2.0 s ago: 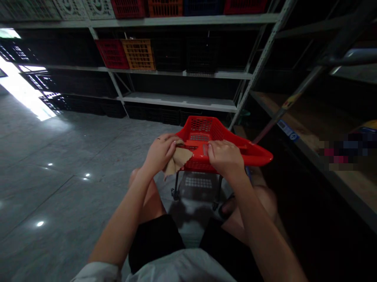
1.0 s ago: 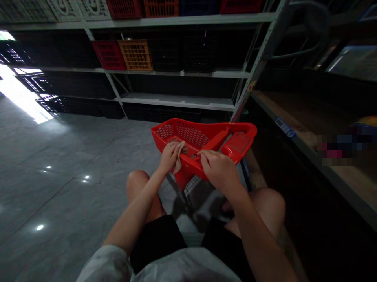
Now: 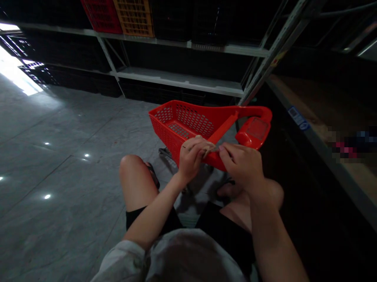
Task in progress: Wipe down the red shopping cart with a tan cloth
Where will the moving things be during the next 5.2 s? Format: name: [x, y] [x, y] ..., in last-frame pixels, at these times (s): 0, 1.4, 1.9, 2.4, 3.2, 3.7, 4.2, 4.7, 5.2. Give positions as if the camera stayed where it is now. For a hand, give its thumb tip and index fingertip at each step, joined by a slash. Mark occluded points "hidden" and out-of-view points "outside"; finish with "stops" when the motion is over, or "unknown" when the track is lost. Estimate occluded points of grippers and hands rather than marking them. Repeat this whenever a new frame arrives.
red shopping cart: [200, 131] [200, 129] [202, 132] [200, 134] [204, 132] [210, 130] [209, 134] [211, 130] [207, 136]
tan cloth: [201, 146] [221, 143] [200, 151] [183, 164] [200, 144] [225, 144] [172, 132] [221, 144] [167, 155]
left hand: [204, 153]/[210, 148] [212, 154]/[218, 148] [197, 156]/[200, 152] [184, 163]/[185, 161] [196, 146]/[203, 140] [219, 148]/[227, 141] [177, 132]/[176, 129] [221, 144]/[218, 143] [168, 152]/[169, 151]
right hand: [220, 148]/[220, 157] [222, 149]/[220, 153] [221, 146]/[218, 150] [222, 147]/[218, 150] [235, 152]/[229, 154] [243, 144]/[245, 150] [235, 145]/[237, 150] [242, 138]/[241, 141] [247, 134]/[247, 142]

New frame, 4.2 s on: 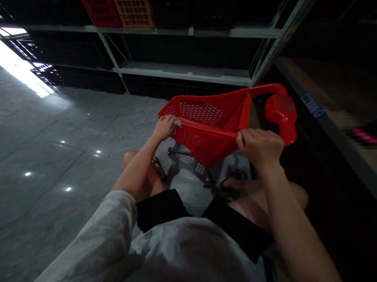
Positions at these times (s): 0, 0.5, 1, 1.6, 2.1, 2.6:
tan cloth: [176, 125] [226, 135] [172, 147] [234, 137] [168, 152] [200, 178]
left hand: [180, 125]/[180, 122] [225, 135]/[222, 134] [172, 145]/[173, 143] [236, 138]/[232, 136] [166, 154]/[168, 153] [200, 175]/[201, 169]
right hand: [240, 135]/[242, 140] [247, 127]/[246, 130] [253, 124]/[252, 132] [239, 129]/[235, 135] [233, 124]/[232, 131] [214, 147]/[215, 158]

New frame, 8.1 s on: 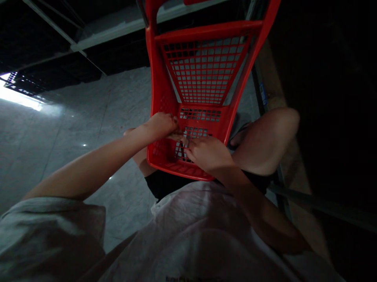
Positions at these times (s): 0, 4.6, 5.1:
red shopping cart: [200, 106] [201, 115] [202, 112]
tan cloth: [178, 137] [233, 127] [228, 127]
left hand: [172, 130]/[174, 131] [234, 140]/[240, 133] [236, 122]/[236, 114]
right hand: [189, 149]/[193, 150] [234, 128]/[231, 136] [246, 126]/[240, 123]

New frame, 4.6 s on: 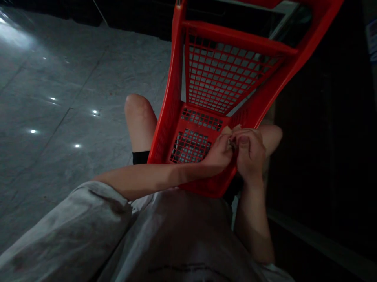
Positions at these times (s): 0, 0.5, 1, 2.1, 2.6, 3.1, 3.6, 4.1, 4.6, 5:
red shopping cart: [212, 114] [213, 111] [212, 118] [212, 115] [214, 107] [216, 107] [219, 112] [220, 116] [211, 109] [214, 109]
tan cloth: [232, 135] [228, 133] [219, 140] hidden [271, 75] [279, 73] [276, 86] [269, 51] [269, 54] [250, 55]
left hand: [229, 147]/[236, 142] [238, 131]/[240, 124] [221, 144]/[224, 141] unknown
right hand: [244, 137]/[233, 143] [251, 138]/[247, 134] [252, 144]/[251, 134] [250, 137]/[247, 124] [239, 125]/[229, 119] [236, 129]/[226, 125] [233, 132]/[224, 127] [239, 133]/[228, 129] [229, 126]/[221, 127] [230, 128]/[224, 126]

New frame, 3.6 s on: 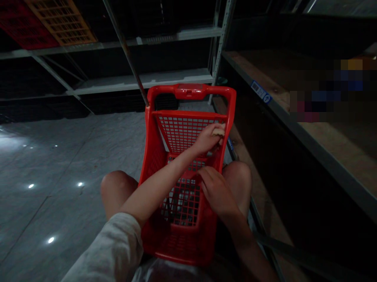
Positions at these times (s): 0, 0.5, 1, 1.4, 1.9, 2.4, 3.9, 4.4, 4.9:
tan cloth: [219, 132] [201, 117] [204, 117] [192, 121] [197, 119] [203, 116] [194, 146] [193, 118] [166, 126]
left hand: [219, 137]/[222, 132] [193, 121]/[202, 113] [196, 121]/[203, 110] [187, 117]/[197, 109] [188, 125]/[195, 123] [196, 124]/[201, 123] [186, 150]/[187, 150] [180, 122]/[184, 122] [161, 128]/[161, 130]
right hand: [203, 180]/[194, 177] [208, 179]/[198, 178] [199, 174]/[193, 178] [201, 175]/[196, 175] [200, 174]/[195, 175] [195, 178]/[190, 179] [192, 180]/[191, 182] stops

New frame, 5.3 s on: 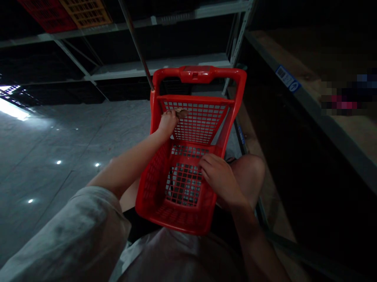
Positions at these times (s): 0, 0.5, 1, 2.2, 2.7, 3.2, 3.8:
tan cloth: [180, 113] [179, 133] [200, 137] [156, 95] [155, 96] [169, 123] [180, 145]
left hand: [174, 116]/[175, 117] [186, 143]/[188, 140] [201, 137]/[202, 137] [148, 101]/[157, 98] [145, 111]/[157, 107] [154, 112]/[162, 108] [155, 112]/[162, 107]
right hand: [202, 166]/[198, 169] [202, 170]/[200, 172] [203, 169]/[201, 171] [160, 97]/[155, 91] [160, 106]/[158, 98] unknown

